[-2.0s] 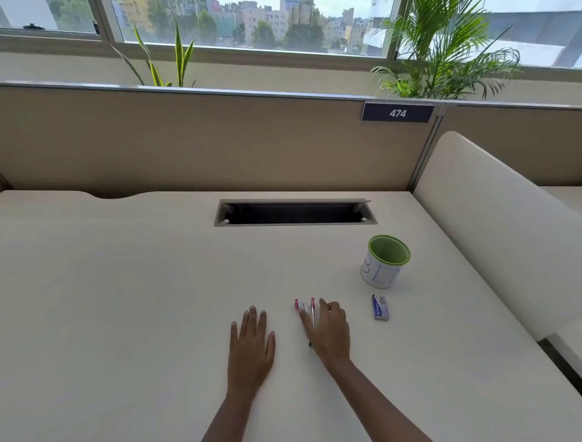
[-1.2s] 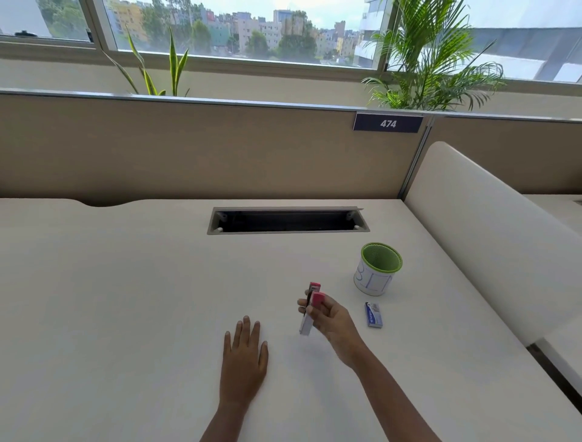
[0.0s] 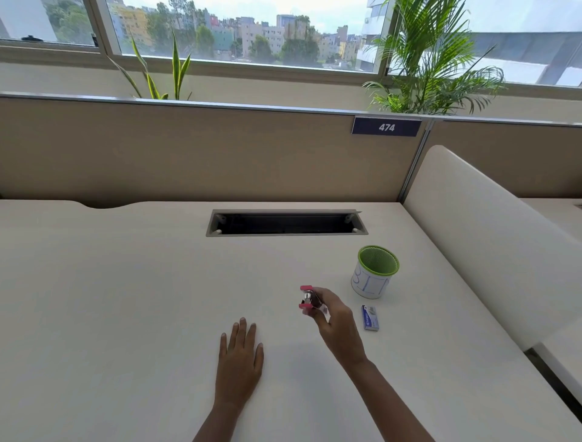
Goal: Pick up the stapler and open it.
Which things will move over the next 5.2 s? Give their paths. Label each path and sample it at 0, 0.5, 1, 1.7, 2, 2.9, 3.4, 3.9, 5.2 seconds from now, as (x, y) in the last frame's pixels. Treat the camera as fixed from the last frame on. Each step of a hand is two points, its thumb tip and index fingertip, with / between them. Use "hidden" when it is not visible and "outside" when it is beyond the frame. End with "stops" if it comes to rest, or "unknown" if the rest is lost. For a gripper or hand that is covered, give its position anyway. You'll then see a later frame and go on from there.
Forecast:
red and silver stapler: (311, 302) (302, 309) (295, 305) (300, 304) (305, 299) (296, 320) (298, 336) (305, 347) (302, 325)
left hand: (257, 336)/(251, 352) (312, 318)/(308, 294) (310, 314)/(301, 295) (312, 310)/(307, 297) (324, 306)/(307, 293) (292, 295)/(296, 304) (303, 307)/(301, 319) (302, 318)/(310, 336) (282, 311)/(293, 312)
right hand: (309, 308)/(302, 288) (308, 318)/(295, 303) (318, 353)/(317, 320) (314, 349)/(319, 317) (314, 346)/(319, 317) (314, 348)/(319, 318) (315, 334)/(317, 316) (295, 334)/(294, 317) (324, 295)/(324, 305)

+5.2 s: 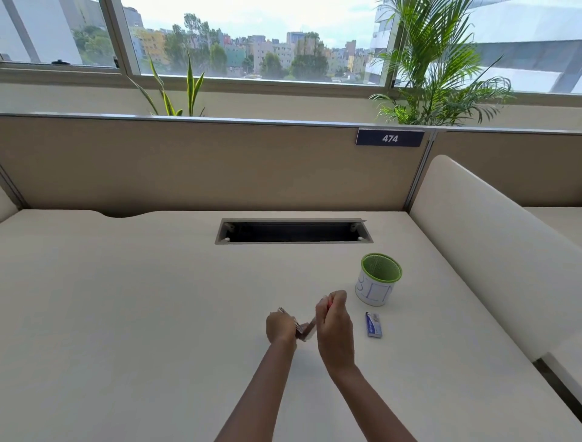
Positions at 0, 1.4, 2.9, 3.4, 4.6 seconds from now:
red and silver stapler: (305, 329) (300, 342) (303, 343) (299, 336) (317, 333)
left hand: (286, 316)/(297, 318) (279, 298)/(293, 303) (283, 294)/(298, 298) (278, 290)/(292, 296) (282, 294)/(302, 296)
right hand: (326, 300)/(326, 309) (291, 304)/(284, 291) (293, 310)/(292, 307) (295, 311)/(297, 323) (307, 313)/(307, 324)

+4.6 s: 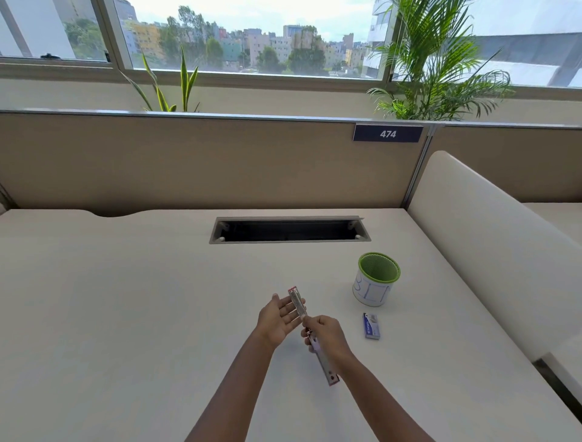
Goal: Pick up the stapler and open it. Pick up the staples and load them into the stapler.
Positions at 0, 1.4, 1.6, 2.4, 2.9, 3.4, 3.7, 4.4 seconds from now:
red and silver stapler: (313, 336) (317, 327) (317, 329) (324, 344) (322, 338) (324, 340) (325, 341) (317, 328)
left hand: (278, 296)/(298, 298) (268, 317)/(282, 317) (267, 319)/(281, 319) (299, 311)/(303, 309) (299, 305)/(307, 300) (306, 303)/(308, 288) (313, 308)/(313, 293) (302, 290)/(315, 289)
right hand: (303, 316)/(303, 327) (321, 323)/(325, 320) (324, 328)/(324, 324) (312, 325)/(312, 333) (310, 317)/(308, 325) (312, 316)/(314, 326) (313, 315)/(316, 323) (306, 302)/(302, 311)

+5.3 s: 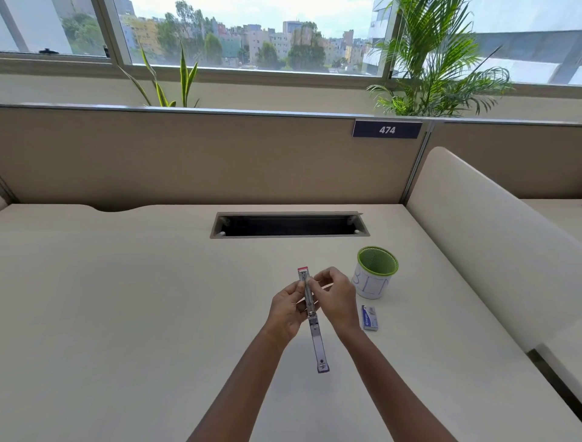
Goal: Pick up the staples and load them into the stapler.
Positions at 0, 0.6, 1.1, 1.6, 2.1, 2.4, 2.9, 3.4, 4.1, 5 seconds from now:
red and silver stapler: (313, 320) (314, 321) (312, 323) (311, 320) (312, 324) (309, 327) (303, 333) (293, 296) (294, 314) (317, 330)
left hand: (305, 283)/(315, 283) (308, 284)/(319, 282) (308, 288)/(319, 285) (309, 287)/(317, 283) (307, 286)/(317, 284) (305, 291)/(312, 289) (301, 298)/(307, 296) (290, 290)/(292, 282) (298, 287)/(301, 282) (271, 300)/(276, 298)
right hand: (308, 277)/(315, 280) (309, 274)/(313, 276) (310, 280)/(313, 277) (312, 277)/(314, 271) (311, 280)/(306, 274) (307, 288)/(302, 280) (307, 299)/(299, 295) (325, 295)/(315, 297) (317, 293)/(306, 290) (308, 314)/(298, 323)

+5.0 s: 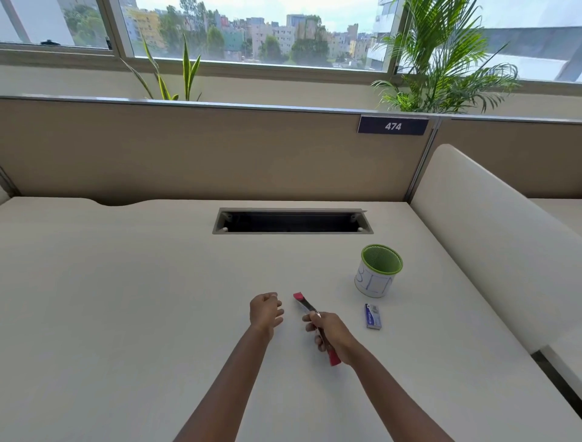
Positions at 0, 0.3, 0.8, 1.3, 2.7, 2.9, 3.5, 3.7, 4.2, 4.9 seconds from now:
red and silver stapler: (320, 328) (325, 315) (307, 308) (288, 313) (296, 340) stops
left hand: (274, 297)/(279, 295) (275, 300)/(281, 296) (299, 298)/(301, 308) (290, 320)/(292, 326) (285, 322)/(287, 323) (275, 314)/(280, 311) (271, 315)/(260, 304) (270, 315)/(264, 339) (270, 316)/(263, 339) (267, 317)/(259, 299)
right hand: (311, 311)/(301, 320) (322, 298)/(309, 305) (303, 318)/(306, 320) (308, 330)/(298, 318) (318, 317)/(306, 300) (315, 319)/(302, 306) (330, 299)/(326, 300) (358, 268)/(356, 269) (392, 254)/(387, 251) (365, 322)/(370, 308)

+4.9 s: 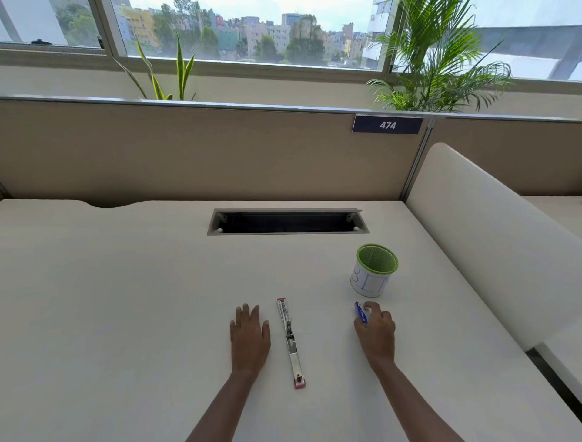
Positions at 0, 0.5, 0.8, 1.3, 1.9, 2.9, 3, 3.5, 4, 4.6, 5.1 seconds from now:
small blue and white staple box: (364, 313) (300, 285) (288, 289) (276, 300) (273, 300) (280, 299) stops
left hand: (263, 318)/(255, 301) (290, 282)/(301, 276) (279, 284)/(287, 276) (267, 285)/(279, 291) (262, 286)/(279, 289) (267, 293)/(278, 287) (268, 294)/(279, 287) (268, 292)/(279, 287) (269, 291)/(282, 286) (269, 292)/(279, 284) (273, 293)/(284, 289)
right hand: (361, 322)/(366, 308) (294, 289)/(303, 273) (284, 292)/(291, 277) (282, 306)/(281, 297) (279, 305)/(285, 314) (287, 307)/(295, 301) (290, 306)/(296, 301) (297, 301)/(293, 297) (298, 307)/(284, 291) (294, 308)/(288, 298) (291, 311)/(288, 304)

